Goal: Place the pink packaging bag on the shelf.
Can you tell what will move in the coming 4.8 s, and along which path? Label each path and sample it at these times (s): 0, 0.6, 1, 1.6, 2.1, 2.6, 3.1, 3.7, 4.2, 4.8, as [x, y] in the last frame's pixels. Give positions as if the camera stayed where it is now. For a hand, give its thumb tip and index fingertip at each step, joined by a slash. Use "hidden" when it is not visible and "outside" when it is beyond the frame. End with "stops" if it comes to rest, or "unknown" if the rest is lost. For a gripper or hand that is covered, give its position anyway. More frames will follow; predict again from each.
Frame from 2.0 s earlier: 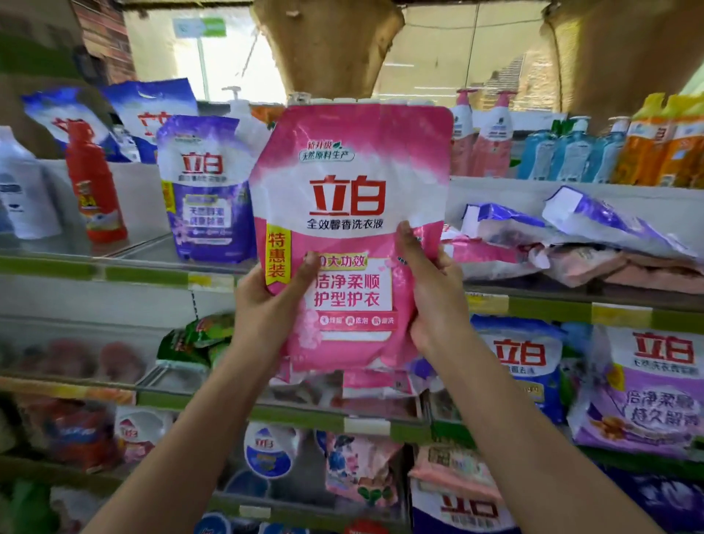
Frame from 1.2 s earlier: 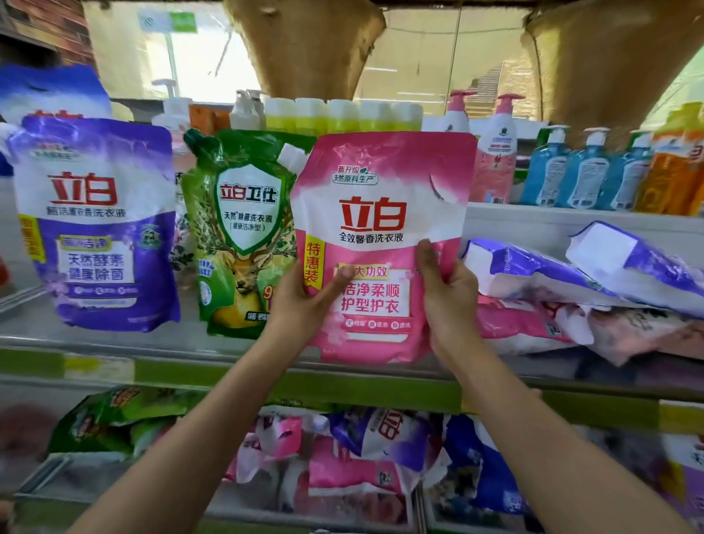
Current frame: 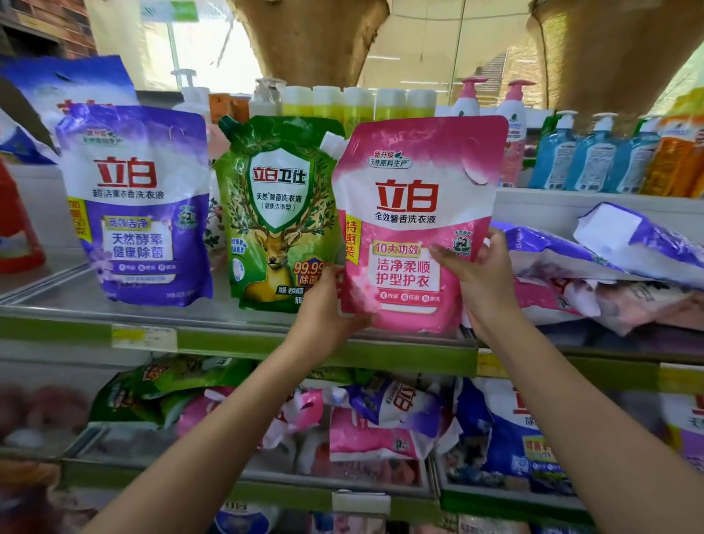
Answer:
pink detergent pouch: hidden hidden [469, 254] [469, 254] [453, 248] [466, 251] [480, 207] [506, 179] [582, 140] [618, 179]
left hand: [380, 316]/[354, 273] [447, 275]/[429, 255] [498, 232]/[486, 215] [495, 255]/[465, 205] [496, 271]/[471, 237] [481, 249]/[476, 256] [479, 174]/[473, 173] [502, 175]/[496, 110] [585, 190]/[550, 148] [640, 256]/[600, 187]
right hand: [427, 249]/[457, 232] [497, 253]/[527, 236] [511, 203]/[504, 184] [466, 207]/[458, 212] [470, 240]/[479, 240] [516, 255]/[490, 241] [480, 201]/[474, 202] [520, 126]/[514, 144] [588, 52]/[600, 57] [604, 184]/[591, 177]

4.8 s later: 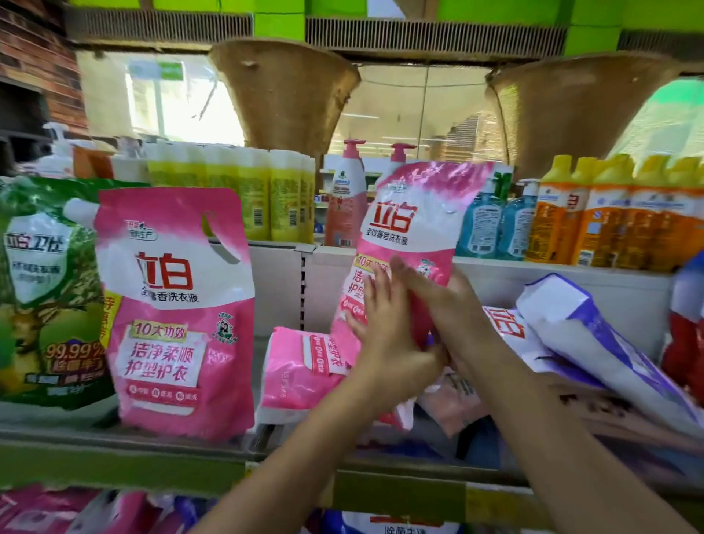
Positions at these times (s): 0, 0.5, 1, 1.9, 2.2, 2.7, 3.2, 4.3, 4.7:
pink detergent pouch: [176, 310] [176, 310] [176, 310] [176, 310] [176, 310] [176, 310] [176, 310] [220, 283] [230, 276]
pink detergent pouch: [405, 255] [420, 252] [443, 306] [421, 266] [449, 282] [444, 321] [436, 320] stops
left hand: [441, 342]/[407, 260] [380, 295]/[363, 268] [407, 355]/[393, 336] [392, 283]/[386, 307] [384, 287]/[361, 264] [401, 313]/[393, 303] [262, 336]/[269, 319] [199, 373]/[155, 319] [193, 346]/[171, 312]
right hand: [383, 261]/[391, 250] [464, 225]/[443, 213] [461, 323]/[457, 298] [451, 265]/[450, 262] [470, 270]/[462, 277] [466, 330]/[553, 311] [312, 317]/[340, 272] [242, 355]/[285, 295] [256, 336]/[300, 276]

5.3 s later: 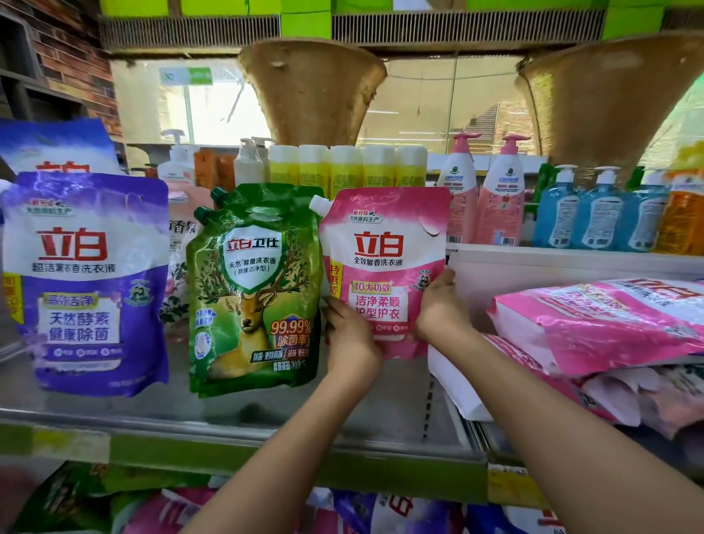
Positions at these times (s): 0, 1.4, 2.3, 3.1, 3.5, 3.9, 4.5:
pink detergent pouch: [603, 322] [603, 322] [596, 315] [564, 257] [552, 280] [526, 244] [384, 294]
left hand: [379, 338]/[330, 296] [240, 349]/[190, 300] [564, 294]/[532, 276] [545, 266]/[498, 266] [562, 322]/[536, 302] [539, 277]/[491, 288] [383, 346]/[364, 351]
right hand: [425, 301]/[448, 276] [259, 351]/[288, 304] [663, 325]/[676, 335] [618, 269]/[640, 238] [617, 282]/[609, 274] [614, 245]/[593, 256] [453, 287]/[440, 305]

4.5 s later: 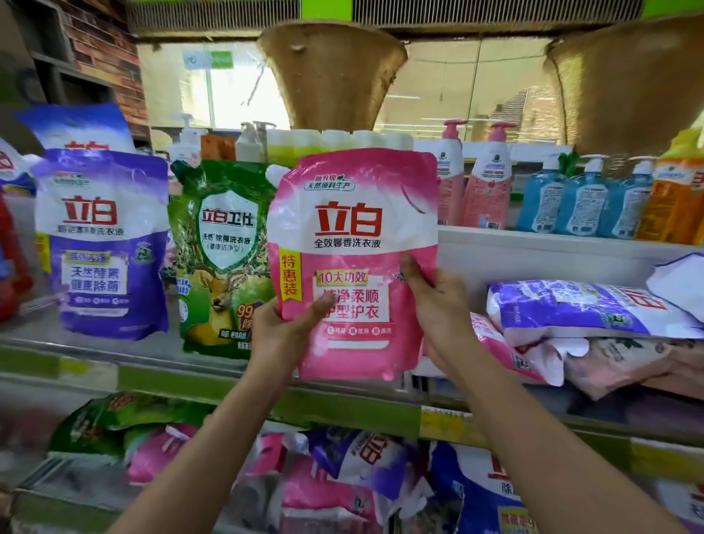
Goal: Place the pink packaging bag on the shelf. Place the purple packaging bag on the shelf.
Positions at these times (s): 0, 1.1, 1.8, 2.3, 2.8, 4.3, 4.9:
purple detergent pouch: [588, 312] [588, 312] [588, 312] [591, 310] [576, 308] [563, 242] [573, 231]
left hand: [334, 301]/[323, 307] [351, 344]/[306, 288] [338, 331]/[301, 263] [518, 310]/[513, 281] [532, 276]/[509, 288] [561, 298]/[533, 282] [554, 245]/[528, 260]
right hand: [401, 255]/[391, 272] [395, 258]/[396, 247] [405, 261]/[404, 257] [610, 316]/[624, 307] [615, 310]/[614, 311] [598, 249]/[580, 248] [622, 235]/[592, 247]

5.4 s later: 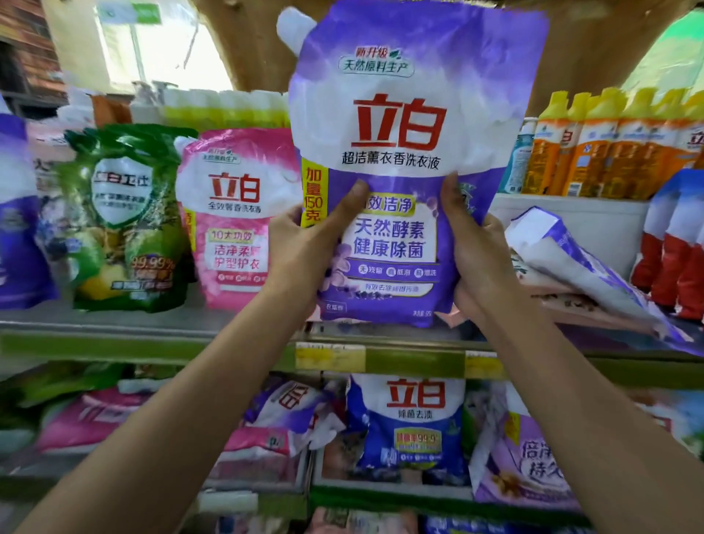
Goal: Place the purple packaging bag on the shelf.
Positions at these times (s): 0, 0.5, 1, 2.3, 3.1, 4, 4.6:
purple detergent pouch: [401, 165] [160, 394] hidden hidden hidden outside outside
left hand: [368, 186]/[356, 220] [97, 424]/[104, 447] unknown
right hand: [437, 182]/[423, 198] [211, 419]/[237, 369] unknown

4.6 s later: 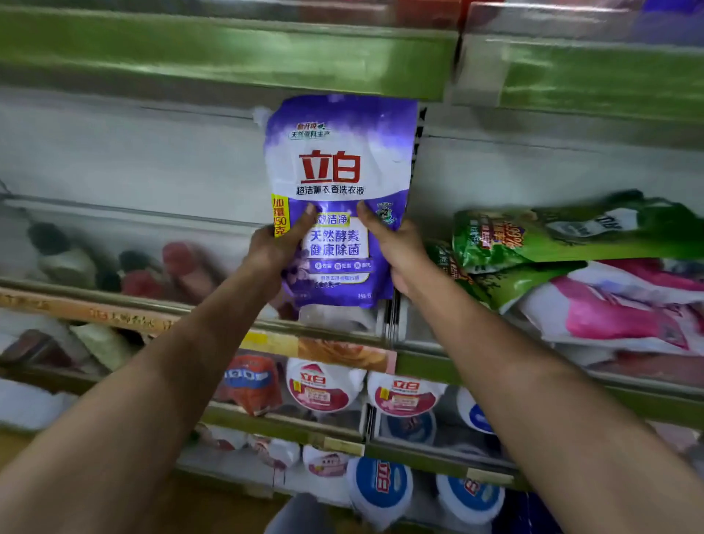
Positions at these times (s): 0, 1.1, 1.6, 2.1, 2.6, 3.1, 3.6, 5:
purple detergent pouch: [336, 201] [347, 169] [350, 179] [375, 197] stops
left hand: [316, 205]/[313, 234] [334, 235]/[308, 199] [366, 231]/[359, 226] unknown
right hand: [355, 211]/[357, 213] [365, 179]/[374, 182] [385, 227]/[401, 204] outside outside outside outside unknown

